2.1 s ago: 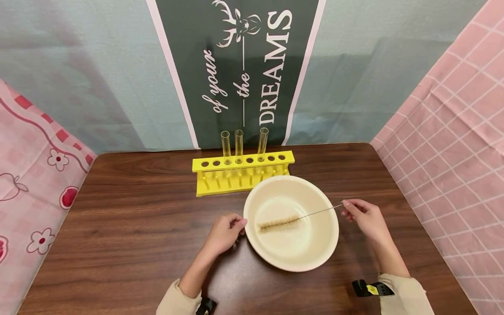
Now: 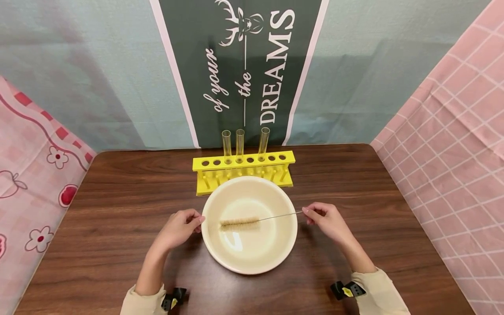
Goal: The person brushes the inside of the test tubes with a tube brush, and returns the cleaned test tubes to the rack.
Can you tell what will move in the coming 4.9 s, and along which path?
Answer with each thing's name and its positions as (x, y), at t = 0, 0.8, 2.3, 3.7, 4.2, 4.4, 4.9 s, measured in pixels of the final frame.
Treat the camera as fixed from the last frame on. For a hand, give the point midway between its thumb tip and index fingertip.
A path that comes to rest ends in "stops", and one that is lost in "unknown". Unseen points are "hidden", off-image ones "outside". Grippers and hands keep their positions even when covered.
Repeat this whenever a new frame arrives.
clear glass test tube: (228, 152) (228, 152) (228, 152) (225, 148) (216, 137) (213, 134) (200, 137)
left hand: (205, 224) (203, 188) (233, 156) (232, 156) (227, 145) (223, 142) (211, 147)

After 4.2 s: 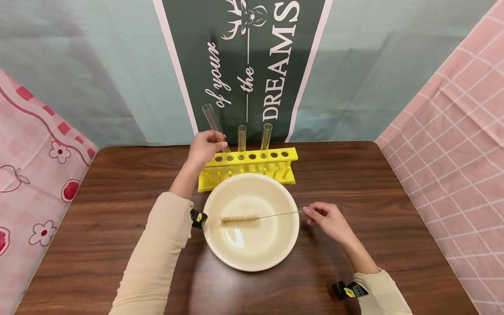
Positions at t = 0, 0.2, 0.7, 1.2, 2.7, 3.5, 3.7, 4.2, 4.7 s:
wire-handled tube brush: (259, 218) (259, 218) (259, 218) (259, 218) (266, 217) (281, 193) (280, 194) (279, 198) (279, 199)
clear glass test tube: (218, 133) (215, 131) (202, 133) (192, 158) (196, 200) stops
left hand: (229, 142) (225, 138) (212, 144) (196, 166) (190, 206) (191, 207) stops
right hand: (311, 215) (311, 215) (311, 214) (311, 213) (320, 209) (341, 194) (340, 195) (338, 198) (339, 199)

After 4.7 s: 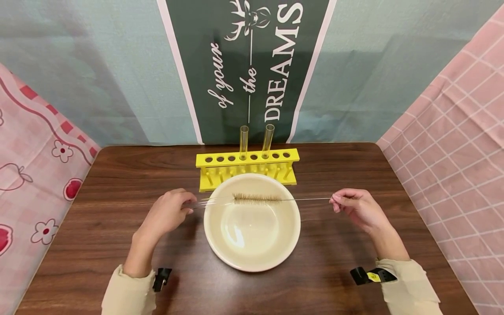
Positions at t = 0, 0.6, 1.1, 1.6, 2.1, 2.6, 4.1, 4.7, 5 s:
right hand: (340, 200) (340, 204) (340, 204) (337, 204) (336, 205) (335, 206) (334, 208) (332, 206) (329, 206)

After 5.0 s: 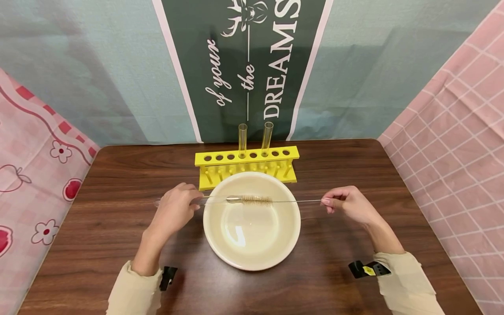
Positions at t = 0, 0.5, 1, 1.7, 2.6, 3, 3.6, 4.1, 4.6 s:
wire-handled tube brush: (272, 201) (268, 200) (261, 200) (242, 201) (237, 199) (238, 200) (239, 198) (237, 198) (235, 197)
clear glass test tube: (199, 200) (202, 199) (207, 197) (224, 198) stops
left hand: (203, 203) (205, 203) (210, 199) (225, 202) (231, 203) (234, 205) (230, 200) (227, 199) (225, 196)
right hand: (329, 204) (325, 203) (318, 202) (297, 204) (291, 204) (291, 204) (293, 197) (290, 197) (288, 199)

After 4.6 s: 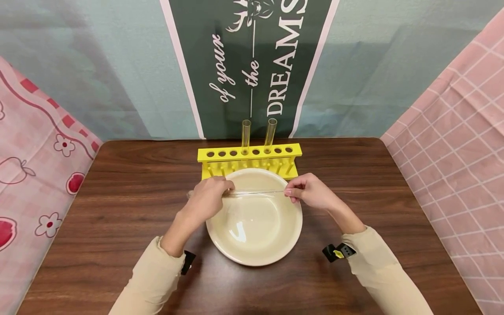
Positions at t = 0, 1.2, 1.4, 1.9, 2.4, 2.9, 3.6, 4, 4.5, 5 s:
wire-handled tube brush: (238, 193) (238, 192) (239, 190) (241, 191) (301, 175) (296, 179) (285, 189) stops
clear glass test tube: (230, 193) (224, 191) (223, 190) (222, 190) (193, 191) (165, 191) (193, 189) stops
right hand: (291, 196) (291, 194) (292, 192) (295, 191) (358, 190) (353, 192) (347, 198) stops

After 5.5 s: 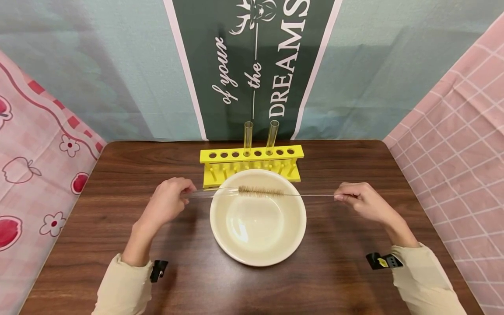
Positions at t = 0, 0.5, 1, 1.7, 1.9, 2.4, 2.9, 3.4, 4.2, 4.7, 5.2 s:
wire-handled tube brush: (284, 193) (282, 195) (279, 194) (276, 190) (273, 192) (259, 194) (243, 194) (241, 193) (239, 196) (241, 196) (246, 197)
clear glass test tube: (197, 194) (197, 195) (202, 193) (207, 188) (209, 190) (221, 192) (230, 193) (231, 192) (230, 194) (226, 194) (225, 196)
left hand: (191, 198) (192, 198) (198, 195) (203, 188) (205, 189) (218, 192) (228, 193) (229, 193) (228, 195) (228, 199) (227, 202)
right hand: (343, 201) (341, 202) (337, 199) (332, 201) (330, 200) (314, 200) (296, 201) (294, 200) (292, 203) (293, 201) (299, 200)

